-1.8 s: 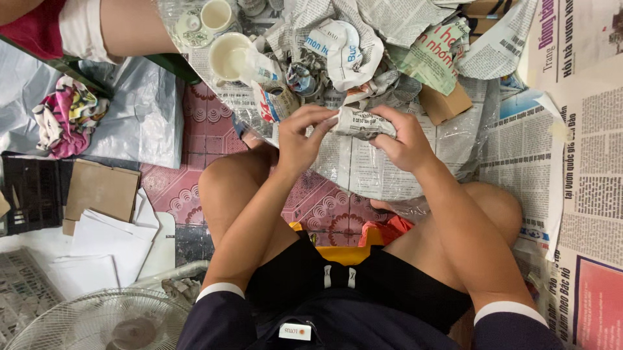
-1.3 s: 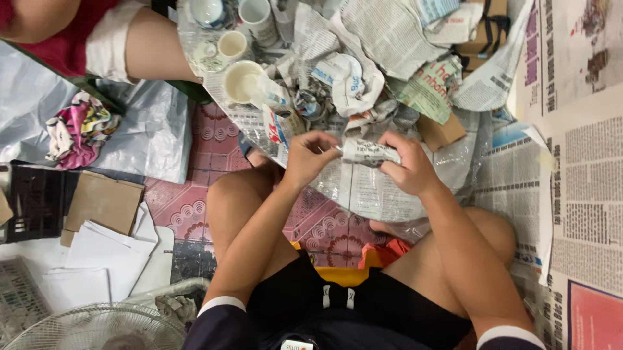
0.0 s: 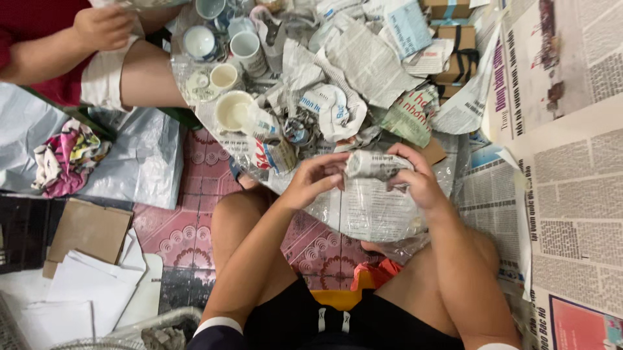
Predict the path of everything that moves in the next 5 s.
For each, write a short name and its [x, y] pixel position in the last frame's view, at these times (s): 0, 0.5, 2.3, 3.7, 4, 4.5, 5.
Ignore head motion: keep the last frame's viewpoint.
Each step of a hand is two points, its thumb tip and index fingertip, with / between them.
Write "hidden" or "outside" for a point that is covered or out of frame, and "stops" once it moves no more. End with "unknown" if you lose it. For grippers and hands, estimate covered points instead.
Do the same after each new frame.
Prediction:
small newspaper-wrapped cup: [376, 166] [341, 156] [298, 29] stops
newspaper sheet with light blue panel and red headline: [405, 29] [405, 29] [405, 29] [462, 19] [394, 157] [380, 201] [385, 188]
left hand: [343, 183]/[349, 159] [341, 166]/[345, 159] [342, 149]/[328, 123] [358, 148]/[354, 124] [328, 152]/[325, 131] [346, 210]/[343, 156] [342, 185]/[353, 164]
right hand: [394, 176]/[385, 161] [356, 179]/[361, 148] unknown

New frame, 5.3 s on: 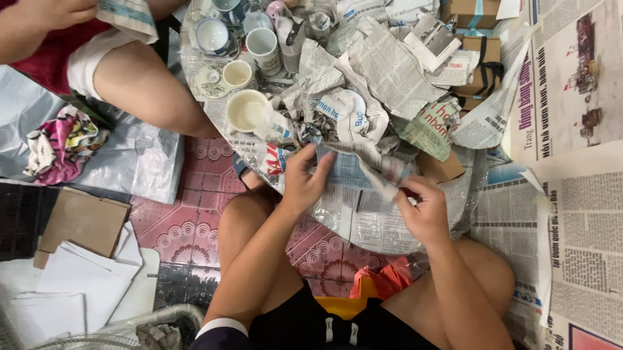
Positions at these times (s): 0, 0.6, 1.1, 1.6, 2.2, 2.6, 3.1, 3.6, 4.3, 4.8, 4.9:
newspaper sheet with light blue panel and red headline: [358, 169] [376, 185] [352, 176] [351, 169] [372, 236] [361, 247] [368, 222] [348, 208] [337, 222] stops
small cream cup with blue print: [237, 76] [237, 76] [237, 76] [237, 76] [237, 76] [237, 76] [237, 76] [244, 74] [225, 44] [321, 151] [341, 170]
left hand: [333, 157]/[335, 146] [366, 215]/[355, 184] [354, 190]/[356, 180] [293, 167]/[298, 167] [338, 204]/[327, 200] [357, 202]/[354, 186] [334, 209]/[338, 187] [262, 81]/[247, 75] [221, 45]/[214, 49] [288, 154]/[296, 151] [313, 167]/[319, 167]
right hand: [392, 193]/[393, 185] [370, 198]/[372, 192] [349, 214]/[353, 194] [426, 168]/[432, 161] [400, 197]/[408, 168] [368, 204]/[368, 183] [375, 177]/[373, 168] [369, 183]/[365, 173] [363, 186]/[363, 178] [372, 173]/[381, 168] [372, 171]/[383, 162]

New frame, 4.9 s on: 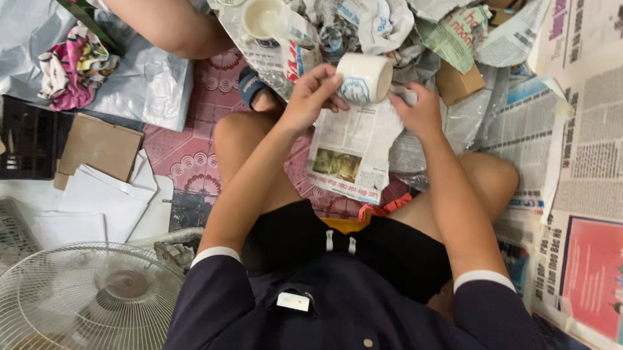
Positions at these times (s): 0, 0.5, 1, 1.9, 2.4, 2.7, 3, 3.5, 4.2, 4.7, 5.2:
newspaper sheet with light blue panel and red headline: [354, 148] [360, 146] [362, 148] [360, 155] [366, 157] [362, 154] [355, 155] [360, 132] [375, 131] [376, 129] [372, 127]
small cream cup with blue print: [364, 79] [371, 104] [371, 101] [371, 102] [373, 101] [370, 98] [365, 98] [374, 84] [384, 85] [378, 85] [379, 91]
left hand: [335, 76]/[340, 79] [354, 110]/[353, 112] [356, 111]/[353, 115] [369, 120]/[365, 87] [368, 130]/[370, 88] [367, 135]/[368, 88] [363, 130]/[367, 93] [362, 103]/[371, 72] [369, 110]/[371, 70] [367, 110]/[367, 80] [358, 103]/[368, 94]
right hand: [391, 97]/[403, 89] [391, 100]/[397, 89] [386, 98]/[395, 83] [371, 126]/[382, 92] [369, 130]/[387, 88] [369, 130]/[380, 84] [366, 127]/[375, 88] [370, 111]/[380, 79] [380, 107]/[383, 80] [379, 107]/[381, 81] [389, 94]/[388, 81]

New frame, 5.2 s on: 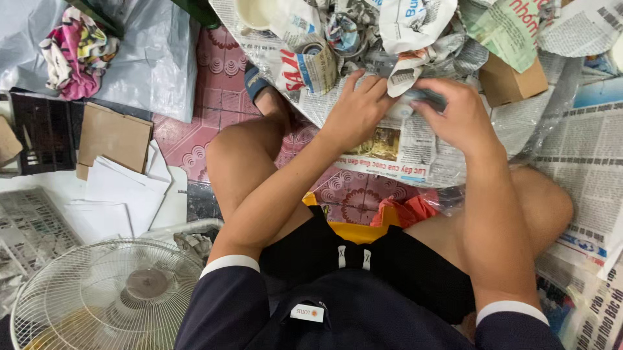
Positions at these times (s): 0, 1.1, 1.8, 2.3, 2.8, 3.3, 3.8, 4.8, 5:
newspaper sheet with light blue panel and red headline: [391, 142] [383, 141] [386, 130] [394, 112] [396, 111] [389, 113] [409, 122] [382, 135] [417, 104]
left hand: [376, 112]/[389, 100] [385, 127]/[392, 92] [379, 136]/[383, 92] [383, 130]/[384, 87] [373, 109]/[380, 89] [376, 131]/[381, 89] [378, 121]/[397, 96] [376, 150]/[385, 113] [393, 112]/[399, 87]
right hand: [415, 104]/[415, 86] [398, 137]/[402, 95] [393, 136]/[396, 88] [394, 129]/[403, 84] [393, 128]/[400, 84] [395, 135]/[391, 89] [399, 136]/[407, 102] [387, 155]/[394, 111] [411, 139]/[429, 85]

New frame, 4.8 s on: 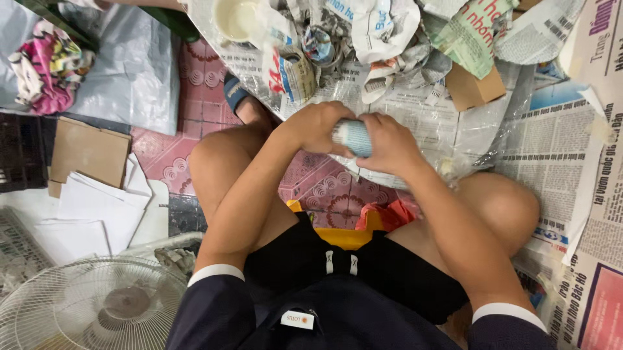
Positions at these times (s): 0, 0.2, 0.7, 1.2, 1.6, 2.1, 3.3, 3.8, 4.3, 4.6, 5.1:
newspaper sheet with light blue panel and red headline: [353, 137] [384, 107] [390, 126] [421, 99] [422, 105] [440, 92] [386, 85] [369, 83] [385, 105] [385, 90] [418, 123]
left hand: [348, 152]/[355, 116] [361, 114]/[365, 90] [368, 127]/[374, 115] [372, 116]/[385, 100] [391, 150]/[396, 113] [385, 112]/[372, 93] [379, 115]/[360, 66] [366, 111]/[351, 66] [377, 134]/[369, 78] [387, 124]/[363, 72] [372, 147]/[390, 127]
right hand: [360, 156]/[364, 114] [380, 140]/[394, 88] [376, 150]/[390, 94] [394, 130]/[418, 82] [403, 130]/[426, 79] [411, 119]/[443, 71] [418, 111]/[422, 73] [394, 122]/[405, 100] [423, 118]/[433, 104] [406, 137]/[422, 90] [373, 183]/[429, 90]

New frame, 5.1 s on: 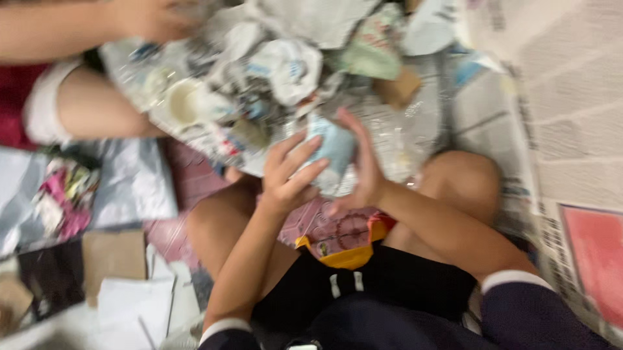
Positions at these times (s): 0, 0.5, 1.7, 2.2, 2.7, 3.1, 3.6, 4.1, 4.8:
newspaper sheet with light blue panel and red headline: [329, 151] [331, 133] [213, 21] [194, 16] stops
folded newspaper piece with gray photo: hidden hidden outside outside outside outside outside outside [342, 162]
left hand: [322, 175]/[323, 157] [329, 168]/[330, 132] [236, 48]/[205, 13] [303, 56]/[299, 35] [320, 59]/[319, 38] [342, 64]/[349, 44] [349, 138]/[363, 116] [347, 137]/[362, 112] [337, 159]/[340, 137]
right hand: [330, 207]/[347, 114] [336, 158]/[344, 109] [370, 137]/[336, 126] [362, 124]/[332, 115] [365, 112]/[343, 99] [418, 50]/[408, 40] [380, 20]/outside outside [347, 180]/[341, 169]

